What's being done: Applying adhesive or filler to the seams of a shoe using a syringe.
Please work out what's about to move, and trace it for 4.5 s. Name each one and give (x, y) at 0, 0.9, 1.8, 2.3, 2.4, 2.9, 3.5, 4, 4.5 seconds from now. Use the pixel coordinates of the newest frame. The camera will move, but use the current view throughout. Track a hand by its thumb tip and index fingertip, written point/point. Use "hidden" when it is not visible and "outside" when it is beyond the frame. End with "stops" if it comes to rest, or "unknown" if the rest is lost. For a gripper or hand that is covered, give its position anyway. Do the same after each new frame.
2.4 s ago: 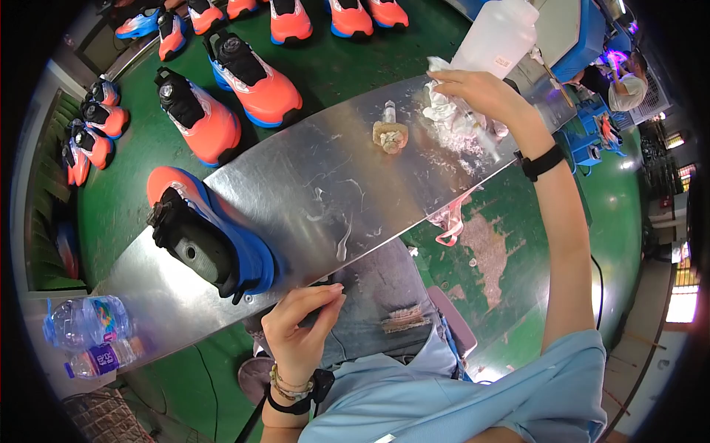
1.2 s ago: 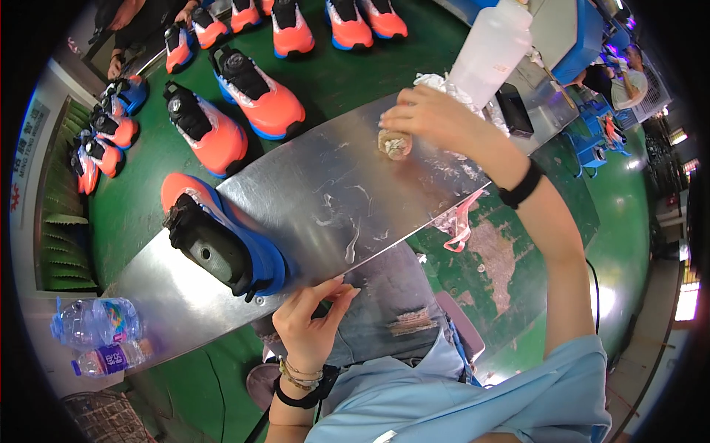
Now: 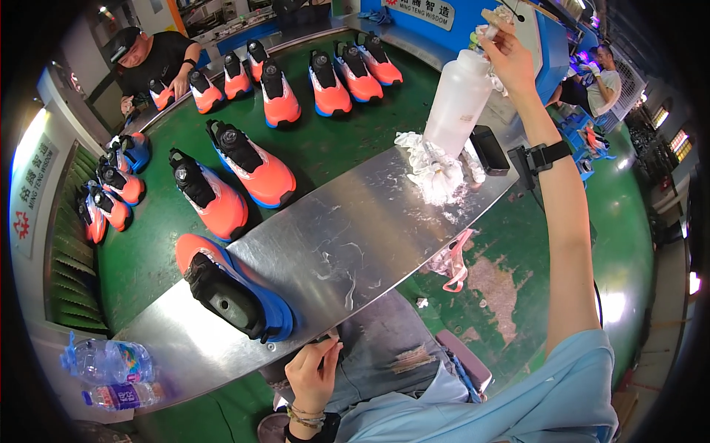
syringe with tan padded collar: (488, 33) (486, 33) (503, 21) outside (542, 36) (461, 244) (424, 294) (424, 308) (426, 311)
large white plastic bottle: (458, 103) (458, 103) (465, 99) (485, 160) (461, 239) (399, 356) (383, 376) (380, 390) (382, 393)
left hand: (339, 347)/(333, 341) (391, 252)/(375, 249) (325, 355)/(332, 326) (326, 324)/(331, 287) (344, 316)/(319, 272) (448, 294)/(462, 243) (426, 303)/(415, 281) (435, 317)/(419, 302) (431, 321)/(420, 309)
right hand: (480, 38)/(485, 33) (473, 51)/(481, 41) (467, 56)/(476, 49) (512, 84)/(488, 49) (479, 203)/(463, 139) (413, 330)/(406, 294) (442, 304)/(423, 301) (422, 289)/(415, 294) (427, 289)/(421, 282)

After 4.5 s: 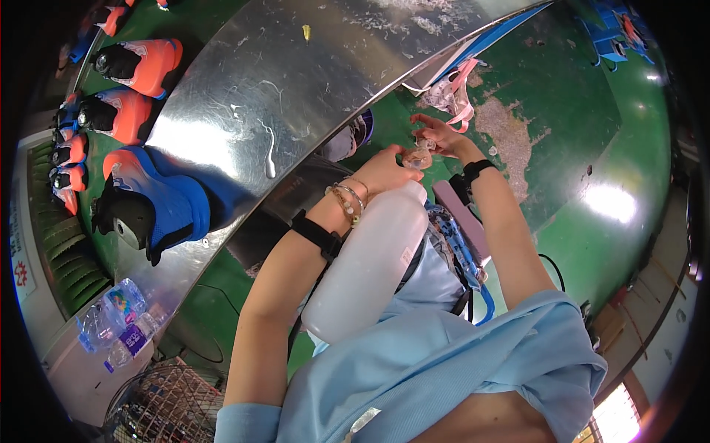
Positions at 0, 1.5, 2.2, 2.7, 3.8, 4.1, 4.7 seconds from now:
large white plastic bottle: (366, 264) (361, 261) (357, 270) (360, 269) (362, 261) (356, 257) (356, 251)
left hand: (417, 177)/(406, 158) (405, 167)/(400, 158) (412, 166)/(408, 159) (416, 167)/(413, 159) (413, 161)/(411, 148) (409, 156)/(410, 147) (421, 150)/(419, 150)
right hand: (415, 132)/(409, 122) (411, 131)/(403, 143) (413, 143)/(404, 126) (425, 141)/(413, 126) (422, 135)/(419, 144) stops

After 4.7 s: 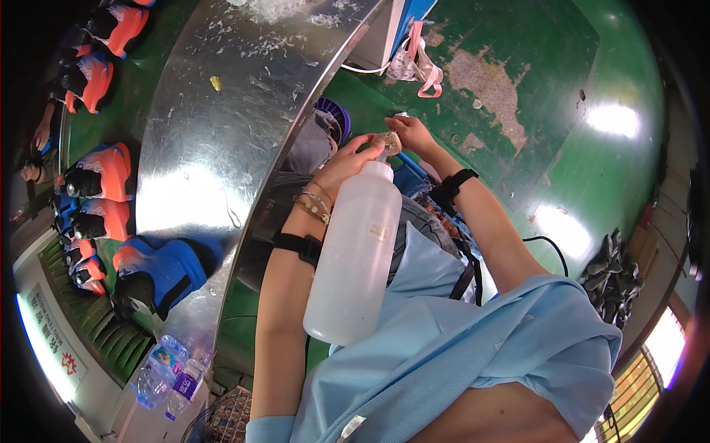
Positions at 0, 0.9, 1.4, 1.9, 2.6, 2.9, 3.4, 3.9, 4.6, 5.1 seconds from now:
large white plastic bottle: (355, 255) (359, 256) (361, 255) (359, 254) (365, 249) (367, 244) (382, 224) (356, 245) (354, 253) (357, 252)
left hand: (379, 142)/(381, 140) (383, 152)/(382, 140) (379, 152)/(377, 139) (382, 152)/(382, 141) (380, 146)/(380, 135) (377, 151)/(374, 145) (394, 143)/(390, 133) (371, 143)/(374, 137) (374, 147)/(375, 137) (379, 147)/(379, 135)
right hand: (388, 121)/(387, 127) (388, 118)/(389, 124) (383, 116)/(389, 126) (386, 120)/(393, 129) (391, 119)/(394, 123) (378, 124)/(380, 130) (395, 118)/(395, 127) (379, 110)/(381, 119) (383, 117)/(384, 124) (387, 117)/(388, 125)

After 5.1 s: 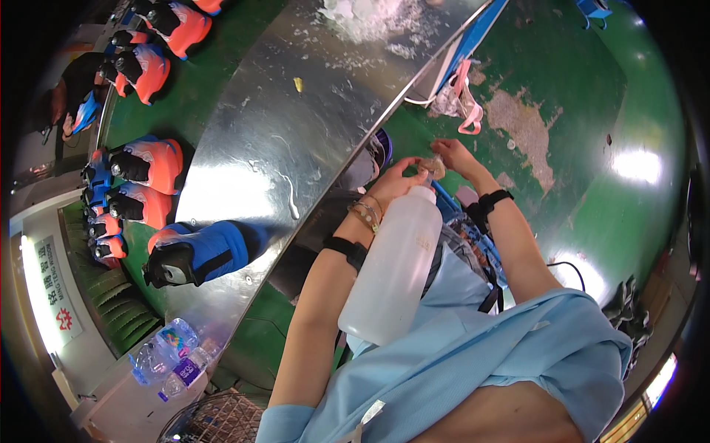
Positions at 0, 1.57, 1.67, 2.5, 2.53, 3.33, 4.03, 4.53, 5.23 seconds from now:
syringe with tan padded collar: (432, 168) (447, 156) (445, 160) (501, 57) (510, 59) (532, 59) outside outside outside
large white plastic bottle: (393, 267) (419, 251) (417, 253) (337, 296) (323, 316) (191, 20) (196, 7) stops
left hand: (426, 171)/(426, 160) (450, 185)/(445, 150) (451, 194)/(445, 151) (335, 328)/(286, 198) (318, 361)/(196, 254) unknown
right hand: (433, 145)/(433, 153) (446, 127)/(450, 131) (443, 134)/(448, 135) (516, 35)/(521, 52) (519, 34)/(521, 50) (542, 71)/(520, 70) outside outside outside

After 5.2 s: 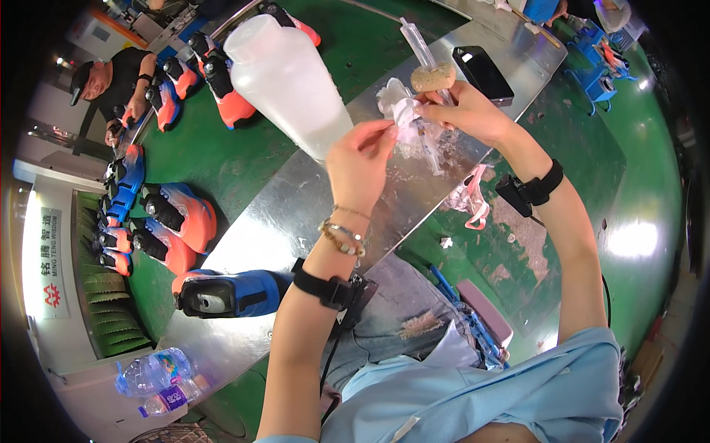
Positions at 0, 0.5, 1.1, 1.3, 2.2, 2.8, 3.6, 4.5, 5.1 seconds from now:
syringe with tan padded collar: (429, 71) (427, 186) (417, 190) (417, 187) (396, 296) (414, 277) (446, 252) (387, 318) (373, 346)
yellow needle tip: (358, 182) (358, 182) (358, 182) hidden hidden hidden hidden (321, 310) (308, 363)
small crumpled white tissue: (402, 112) (376, 122) (384, 139) (381, 139) (366, 148) stops
left hand: (396, 133)/(389, 126) (358, 146)/(359, 136) (371, 158)/(377, 147) (371, 152)/(368, 151) (333, 281)/(327, 237) (370, 239)/(359, 227) (399, 180)/(396, 173) (302, 321)/(297, 312) (294, 368)/(293, 363)
right hand: (422, 113)/(438, 106) (440, 206)/(433, 197) (427, 208)/(421, 202) (427, 205)/(423, 202) (412, 307)/(400, 297) (422, 293)/(420, 281) (451, 271)/(448, 259) (403, 335)/(388, 320) (389, 354)/(379, 339)

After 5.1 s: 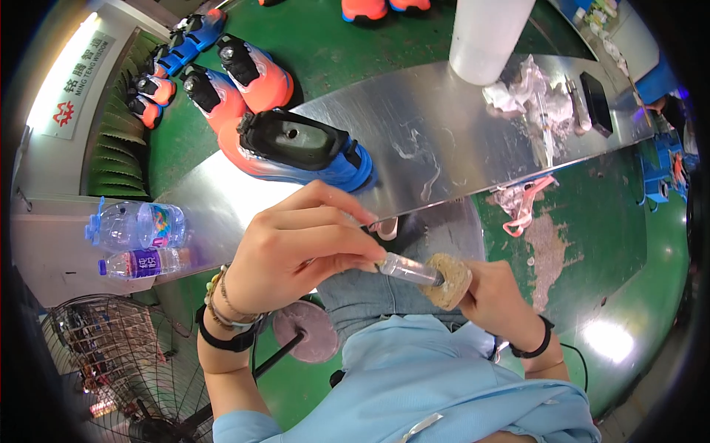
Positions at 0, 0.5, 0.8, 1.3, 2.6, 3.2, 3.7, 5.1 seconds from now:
syringe with tan padded collar: (433, 277) (410, 263) (404, 265) (394, 226) (401, 242) (380, 209) (384, 222) (568, 152)
yellow needle tip: (375, 264) (353, 189) (346, 187) (342, 174) (377, 174) (376, 183) (384, 189) (551, 106)
left hand: (364, 260)/(373, 250) (343, 188)/(374, 193) (339, 188)/(371, 202) (336, 172)/(351, 182) (359, 216)/(383, 182) (368, 219)/(358, 166) (375, 223)/(371, 180) (240, 181)/(230, 147)
right hand: (445, 293)/(445, 271) (420, 294)/(410, 283) (433, 291)/(408, 321) (412, 256)/(407, 235) (408, 284)/(393, 286) (369, 251)/(348, 251) (380, 245)/(353, 257) (536, 200)/(562, 163)

